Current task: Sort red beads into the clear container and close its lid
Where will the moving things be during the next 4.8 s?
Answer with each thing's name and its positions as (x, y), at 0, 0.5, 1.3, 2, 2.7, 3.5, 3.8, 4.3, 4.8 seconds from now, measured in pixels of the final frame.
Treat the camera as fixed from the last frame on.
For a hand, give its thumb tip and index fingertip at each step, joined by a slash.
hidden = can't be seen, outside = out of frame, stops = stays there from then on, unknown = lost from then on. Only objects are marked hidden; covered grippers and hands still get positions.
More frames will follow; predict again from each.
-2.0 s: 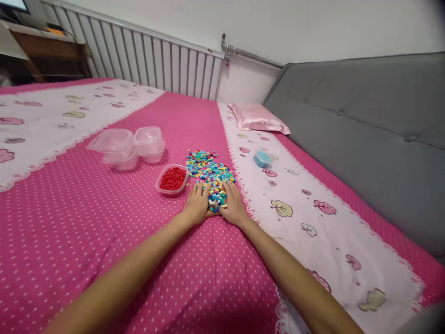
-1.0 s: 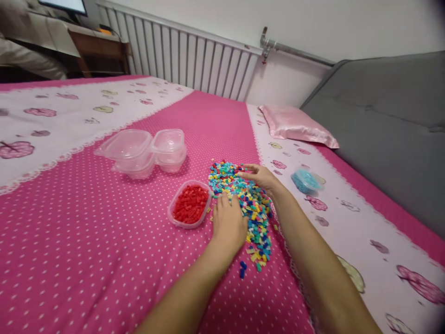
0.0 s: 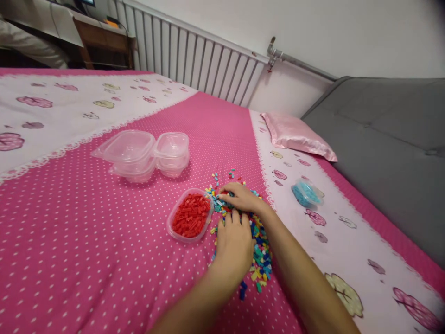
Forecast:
pile of multicolored beads: (247, 227) (241, 215) (239, 216) (253, 227) stops
left hand: (252, 237)/(245, 216) (267, 247)/(260, 239) (265, 246)/(258, 238) (259, 232)/(255, 231) (267, 237)/(260, 219) (249, 203)/(248, 207) (232, 201)/(241, 199) (230, 202)/(240, 199) (226, 202)/(236, 206)
right hand: (219, 197)/(219, 197) (251, 203)/(242, 203) (242, 175)/(239, 172) (248, 179)/(243, 178) (257, 179)/(253, 177) (256, 208)/(252, 202) (252, 198)/(249, 195) (253, 197)/(244, 193) (248, 208)/(241, 202)

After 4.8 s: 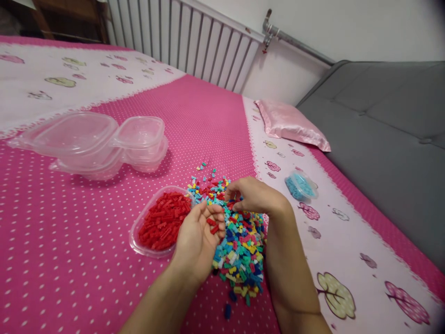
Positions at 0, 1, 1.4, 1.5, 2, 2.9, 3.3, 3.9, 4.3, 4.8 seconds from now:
right hand: (235, 208)/(227, 201) (239, 207)/(231, 205) (236, 202)/(230, 199) (236, 204)/(230, 200) (228, 203)/(221, 197) (228, 184)/(226, 183) (227, 187)/(225, 186) (224, 183)/(217, 180) (216, 184)/(205, 178) (219, 187)/(209, 185)

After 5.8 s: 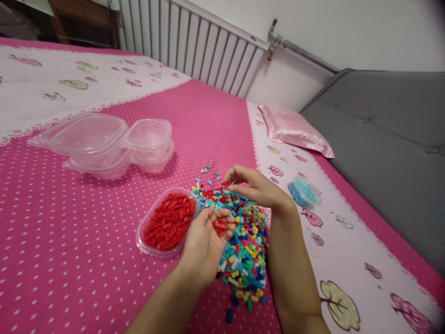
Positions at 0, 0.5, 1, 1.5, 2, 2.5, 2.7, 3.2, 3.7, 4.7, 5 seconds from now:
right hand: (229, 188)/(226, 184) (222, 201)/(212, 194) (210, 196)/(203, 196) (215, 189)/(210, 189) (226, 209)/(221, 208) (211, 189)/(204, 187) (208, 190)/(200, 183) (207, 191)/(205, 192) (209, 195)/(202, 191) (210, 194)/(210, 192) (212, 197)/(210, 195)

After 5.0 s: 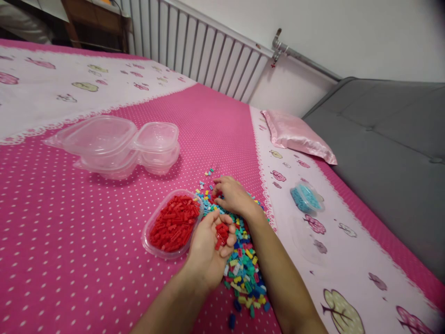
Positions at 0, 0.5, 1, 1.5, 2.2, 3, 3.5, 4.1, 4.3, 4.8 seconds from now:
left hand: (219, 213)/(229, 220) (219, 214)/(229, 221) (218, 213)/(229, 210) (221, 214)/(228, 219) (222, 214)/(228, 219) (224, 203)/(228, 228) (100, 330)/outside outside outside outside
right hand: (216, 199)/(214, 197) (216, 196)/(215, 195) (232, 213)/(225, 213) (242, 184)/(234, 180) (229, 191)/(226, 192) (308, 315)/(305, 282) outside/(325, 315) outside/(330, 324) outside/(329, 324) outside/(326, 321)

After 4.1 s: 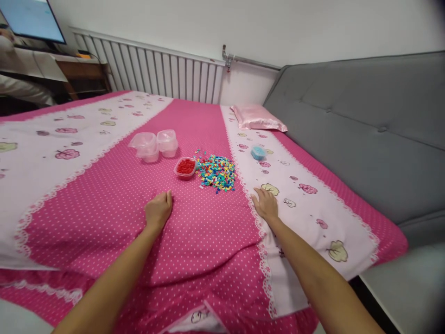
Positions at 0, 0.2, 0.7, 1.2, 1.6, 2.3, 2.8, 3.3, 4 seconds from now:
handful of red beads: hidden hidden hidden hidden hidden (162, 177) (177, 156) hidden hidden
left hand: (170, 193)/(167, 201) (170, 193)/(167, 200) (170, 193)/(167, 200) (170, 191)/(167, 200) (170, 191)/(167, 200) (155, 165)/(162, 175) (172, 148)/(179, 147) (177, 142)/(188, 146) (195, 170)/(193, 167)

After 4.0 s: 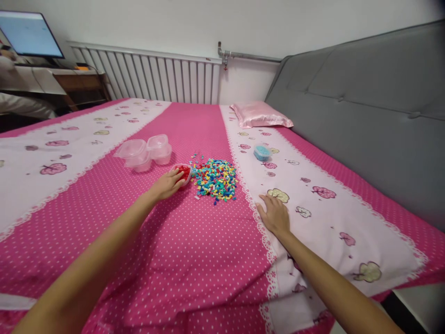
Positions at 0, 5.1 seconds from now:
left hand: (187, 180)/(187, 176) (177, 157)/(172, 154)
right hand: (259, 204)/(260, 196) (247, 186)/(247, 180)

